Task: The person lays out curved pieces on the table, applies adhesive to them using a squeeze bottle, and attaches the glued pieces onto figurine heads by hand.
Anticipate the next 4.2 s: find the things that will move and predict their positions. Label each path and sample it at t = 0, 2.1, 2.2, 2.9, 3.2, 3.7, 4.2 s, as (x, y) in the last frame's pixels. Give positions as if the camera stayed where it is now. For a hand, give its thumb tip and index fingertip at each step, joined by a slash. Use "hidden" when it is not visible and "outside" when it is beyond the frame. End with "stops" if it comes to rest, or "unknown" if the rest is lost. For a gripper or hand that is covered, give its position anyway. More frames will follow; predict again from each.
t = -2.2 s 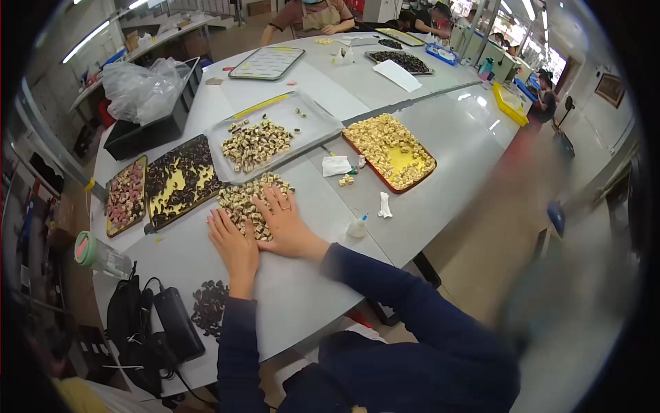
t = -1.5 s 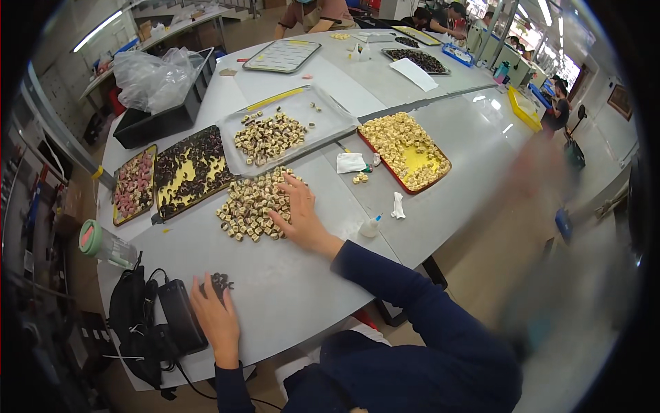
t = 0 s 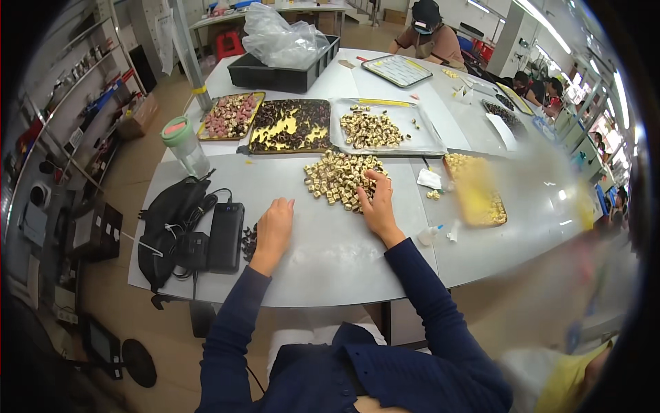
dark curved piece: hidden hidden hidden (327, 268) (355, 248) hidden hidden
left hand: (293, 203)/(284, 211) (302, 244)/(315, 224) stops
right hand: (361, 189)/(369, 174) (342, 255)/(335, 242) (335, 261)/(326, 248) (335, 272)/(330, 265) (356, 256)/(358, 252) (327, 268)/(322, 258) (347, 253)/(348, 237)

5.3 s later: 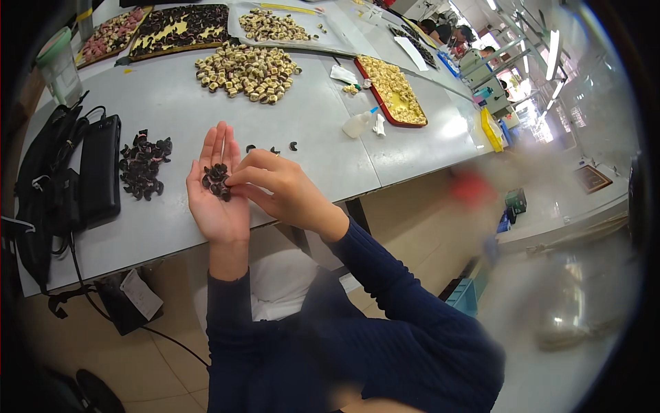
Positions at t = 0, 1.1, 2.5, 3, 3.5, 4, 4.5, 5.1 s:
dark curved piece: hidden hidden hidden hidden (225, 178) (254, 160) (275, 152) (275, 152)
right hand: (242, 193)/(233, 182) (245, 142)/(244, 137) (260, 148)/(253, 141) (253, 166)/(243, 154) (237, 185)/(233, 176) (270, 158)/(258, 151) (284, 199)/(272, 187) (247, 172)/(240, 158)

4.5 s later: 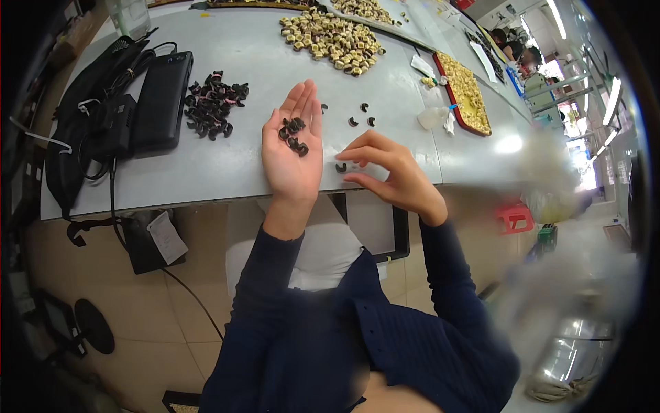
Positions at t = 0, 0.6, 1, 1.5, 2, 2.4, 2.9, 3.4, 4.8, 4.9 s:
dark curved piece: (341, 167) (337, 155) (333, 147) (329, 136) stops
dark curved piece: hidden hidden (305, 121) (386, 99) stops
dark curved piece: hidden hidden hidden hidden hidden hidden (302, 124) (317, 112) (341, 94) (341, 94)
dark curved piece: hidden hidden hidden hidden hidden hidden hidden hidden (330, 141) (344, 144)
right hand: (355, 170)/(347, 155) (326, 134)/(323, 119) (320, 129)/(314, 120) (387, 101)/(390, 101) (389, 103)/(391, 102) (389, 108)/(393, 104) (318, 133)/(312, 117) (328, 119)/(326, 111) (333, 157)/(335, 140) (346, 155)/(350, 141)

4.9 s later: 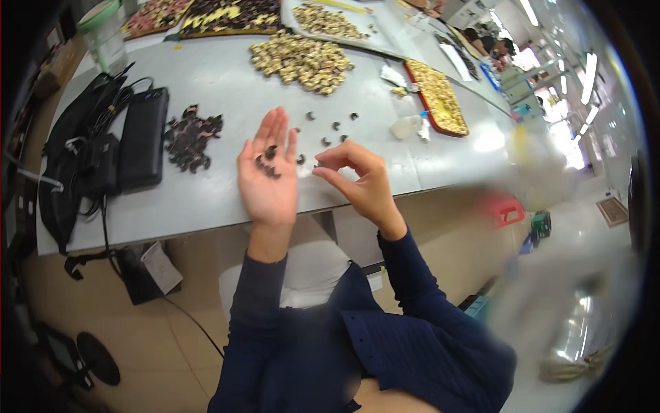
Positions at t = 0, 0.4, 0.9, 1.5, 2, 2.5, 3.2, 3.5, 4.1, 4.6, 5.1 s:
handful of dark curved pieces: (267, 162) (265, 163) (268, 162) (269, 161) (267, 159) (264, 160) (271, 156) (268, 157) (268, 153) (273, 149) (265, 154)
dark curved piece: (319, 164) (337, 164) (332, 173) hidden hidden hidden (333, 164) stops
dark curved piece: hidden hidden hidden hidden (325, 155) (338, 158) (355, 161) stops
dark curved piece: hidden hidden hidden hidden hidden hidden (268, 167) (266, 168) (351, 136) (379, 125) (377, 127)
right hand: (320, 175)/(323, 161) (336, 171)/(344, 168) (340, 176)/(341, 171) (326, 170)/(327, 162) (329, 165)/(333, 161) (303, 175)/(309, 165) (367, 149)/(371, 147) (299, 168)/(303, 156) (353, 145)/(353, 138) (378, 130)/(378, 119) (369, 131)/(369, 125)

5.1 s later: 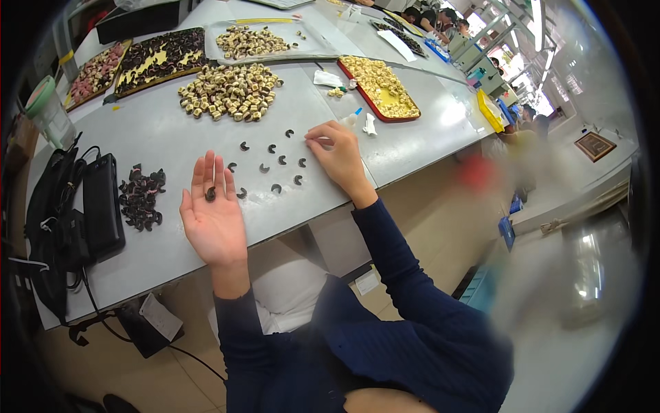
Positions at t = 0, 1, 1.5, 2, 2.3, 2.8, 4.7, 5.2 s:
dark curved piece: hidden (220, 187) (224, 183) (278, 127) (270, 124) (269, 131) hidden (265, 133)
left hand: (184, 190)/(200, 159) (191, 183)/(218, 145) (209, 178)/(218, 149) stops
right hand: (311, 143)/(308, 137) (236, 193)/(219, 185) (239, 189)/(224, 182) (285, 131)/(281, 128) (277, 124)/(274, 122) (274, 135)/(271, 129) unknown

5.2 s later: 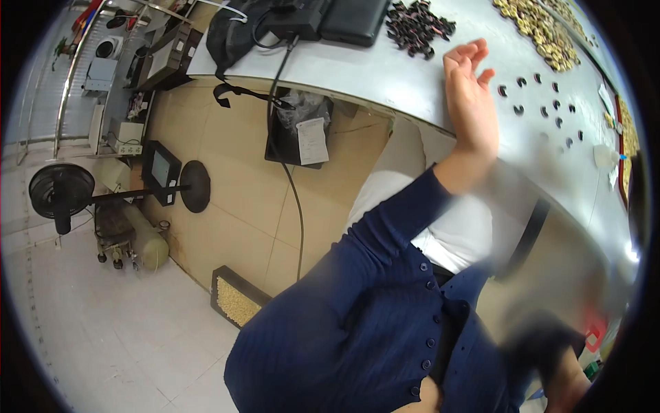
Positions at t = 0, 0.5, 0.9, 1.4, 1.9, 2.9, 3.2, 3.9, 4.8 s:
squeeze bottle with blue nozzle: (604, 157) (604, 157) (604, 157) (604, 157) (604, 157) (604, 157) (604, 157) (598, 77) (590, 76)
left hand: (464, 62)/(476, 51) (457, 38)/(476, 39) (466, 39)/(478, 30) (442, 43)/(455, 34) (436, 43)/(451, 34) (506, 56)/(511, 51) (528, 30)/(528, 32) (514, 52)/(520, 49) (513, 63)/(521, 62)

